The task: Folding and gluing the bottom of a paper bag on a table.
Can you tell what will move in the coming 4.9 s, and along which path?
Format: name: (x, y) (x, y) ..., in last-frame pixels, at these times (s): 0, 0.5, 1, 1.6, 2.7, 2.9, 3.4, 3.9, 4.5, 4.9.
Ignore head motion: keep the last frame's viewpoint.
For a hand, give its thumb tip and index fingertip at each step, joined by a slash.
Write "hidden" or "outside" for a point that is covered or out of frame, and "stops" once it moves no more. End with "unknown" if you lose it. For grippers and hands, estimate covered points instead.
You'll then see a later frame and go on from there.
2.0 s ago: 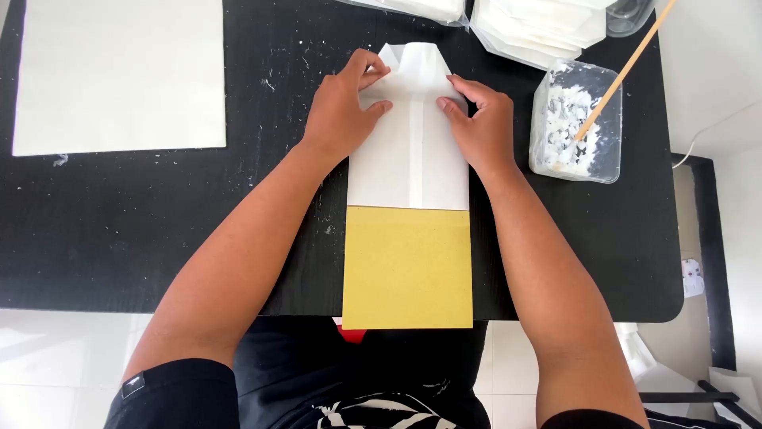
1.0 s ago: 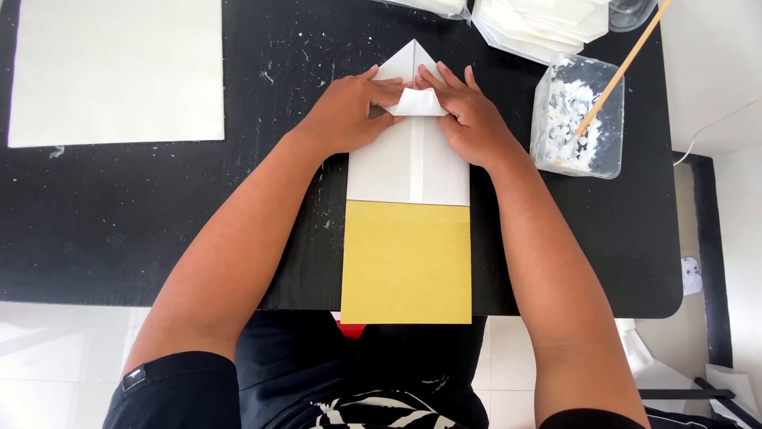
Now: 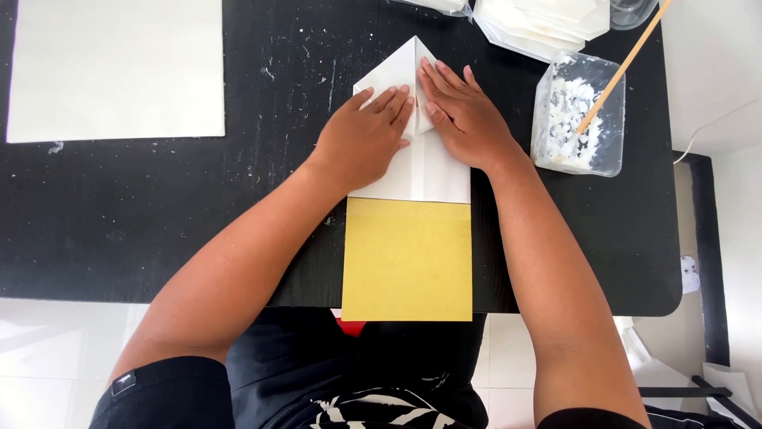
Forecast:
left hand: (407, 141)/(410, 100) (403, 168)/(415, 126) (394, 128)/(391, 145) (419, 150)/(439, 49) (417, 154)/(441, 50) (416, 155)/(439, 51) (409, 193)/(411, 121) (427, 97)/(420, 39) (391, 142)/(397, 114) (385, 123)/(402, 94)
right hand: (429, 102)/(417, 70) (417, 114)/(420, 66) (406, 138)/(420, 66) (427, 114)/(436, 64) (438, 114)/(452, 67) (421, 120)/(436, 77) (413, 129)/(431, 84) (414, 127)/(440, 75) (411, 150)/(437, 73) (414, 145)/(415, 94)

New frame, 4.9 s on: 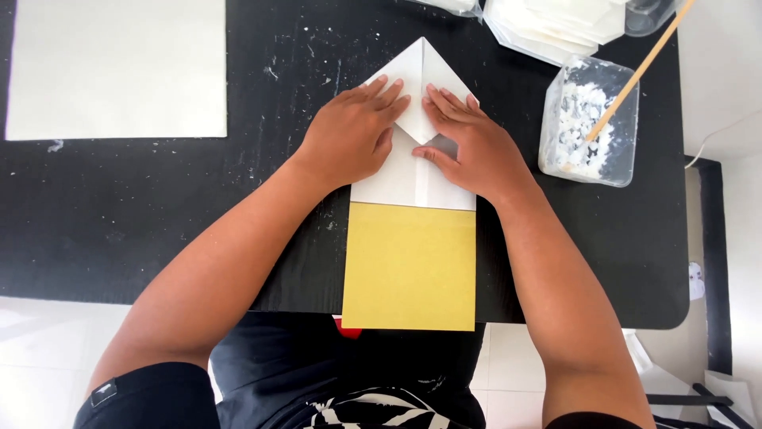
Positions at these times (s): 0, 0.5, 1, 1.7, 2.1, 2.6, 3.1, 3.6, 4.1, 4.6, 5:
white paper bag with yellow card insert: (414, 187) (414, 187) (414, 186) (419, 207) (409, 223) (410, 224) (409, 223) (409, 223) (405, 225) (422, 228) (428, 244)
left hand: (389, 128)/(407, 98) (392, 122)/(407, 102) (398, 128)/(406, 108) (393, 148)/(396, 136) (404, 152)/(405, 143) (404, 144)/(404, 137) (408, 140)/(397, 143) (408, 139)/(408, 147) (408, 156)/(411, 144) (421, 143)/(402, 76) (428, 163)/(426, 147)
right hand: (418, 151)/(421, 99) (426, 137)/(410, 125) (423, 130)/(416, 113) (423, 150)/(418, 156) (427, 141)/(419, 141) (426, 130)/(421, 130) (418, 131)/(419, 127) (422, 130)/(422, 124) (440, 135)/(468, 121) (441, 137)/(469, 100) (434, 158)/(448, 110)

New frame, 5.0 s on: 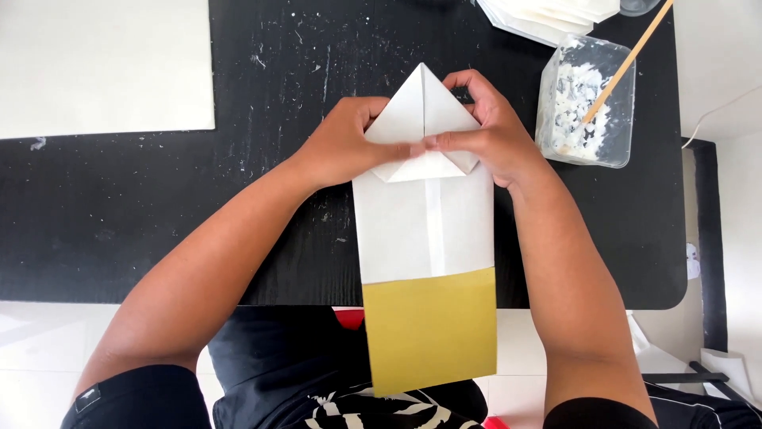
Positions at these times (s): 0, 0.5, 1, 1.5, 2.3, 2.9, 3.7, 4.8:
white paper bag with yellow card insert: (425, 232) (414, 257) (414, 259) (425, 244) (420, 245) (414, 239) stops
left hand: (423, 149)/(421, 133) (421, 146)/(410, 142) (406, 145)/(407, 147) (389, 128)/(393, 138) (406, 143)/(436, 124) (415, 140)/(411, 109) (390, 94)/(408, 94) (380, 91)/(413, 97)
right hand: (429, 144)/(442, 95) (400, 184)/(403, 126) (396, 178)/(405, 135) (418, 159)/(430, 133) (415, 154)/(424, 129) (434, 135)/(438, 112) (418, 142)/(448, 101) (416, 144)/(443, 100)

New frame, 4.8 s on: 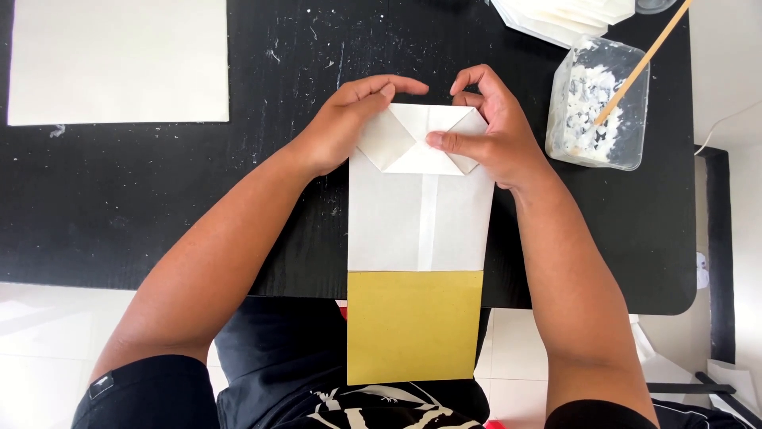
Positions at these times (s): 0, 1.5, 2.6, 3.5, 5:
white paper bag with yellow card insert: (418, 234) (408, 229) (408, 230) (410, 228) (420, 202)
wooden-handled glue brush: (643, 62) (643, 62) (643, 62) (643, 62) (716, 72)
left hand: (394, 86)/(425, 93) (411, 110)/(422, 97) (419, 139)/(411, 96) (398, 94)/(410, 80) (399, 153)/(408, 110)
right hand: (427, 139)/(455, 97) (445, 125)/(440, 79) (445, 133)/(436, 83) (431, 124)/(438, 84) outside

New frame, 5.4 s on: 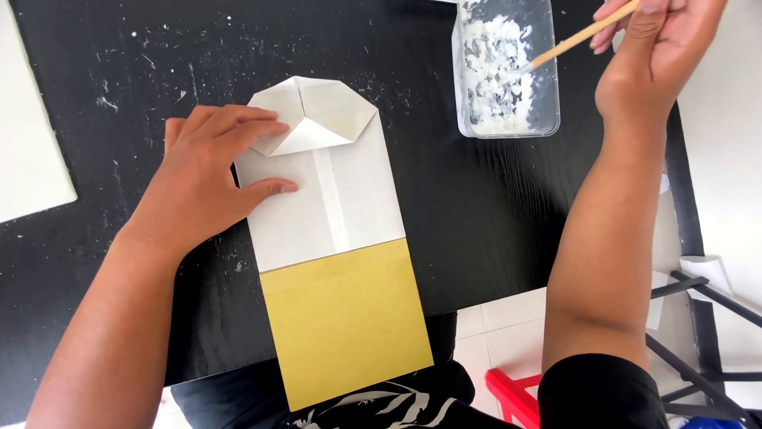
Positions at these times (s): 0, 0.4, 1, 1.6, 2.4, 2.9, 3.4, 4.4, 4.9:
wooden-handled glue brush: (601, 24) (584, 33) (585, 25) (583, 16) (630, 19) (635, 17) (614, 7) (594, 20) (587, 15)
right hand: outside outside outside (617, 1)/outside (630, 21)/(626, 7) (660, 13)/(654, 6) outside (587, 19)/(578, 10) (575, 17)/(564, 17)

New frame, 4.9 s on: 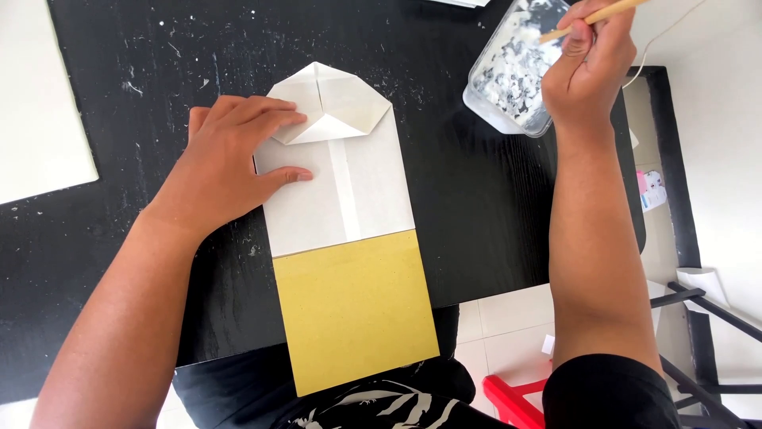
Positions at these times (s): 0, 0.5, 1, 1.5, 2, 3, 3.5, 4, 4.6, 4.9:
wooden-handled glue brush: (599, 14) (594, 18) (622, 33) (638, 15) (612, 28) (592, 10) (564, 0) stops
right hand: (586, 18)/(575, 19) (606, 11)/outside (589, 33)/(580, 27) (687, 2)/(659, 7) outside outside unknown

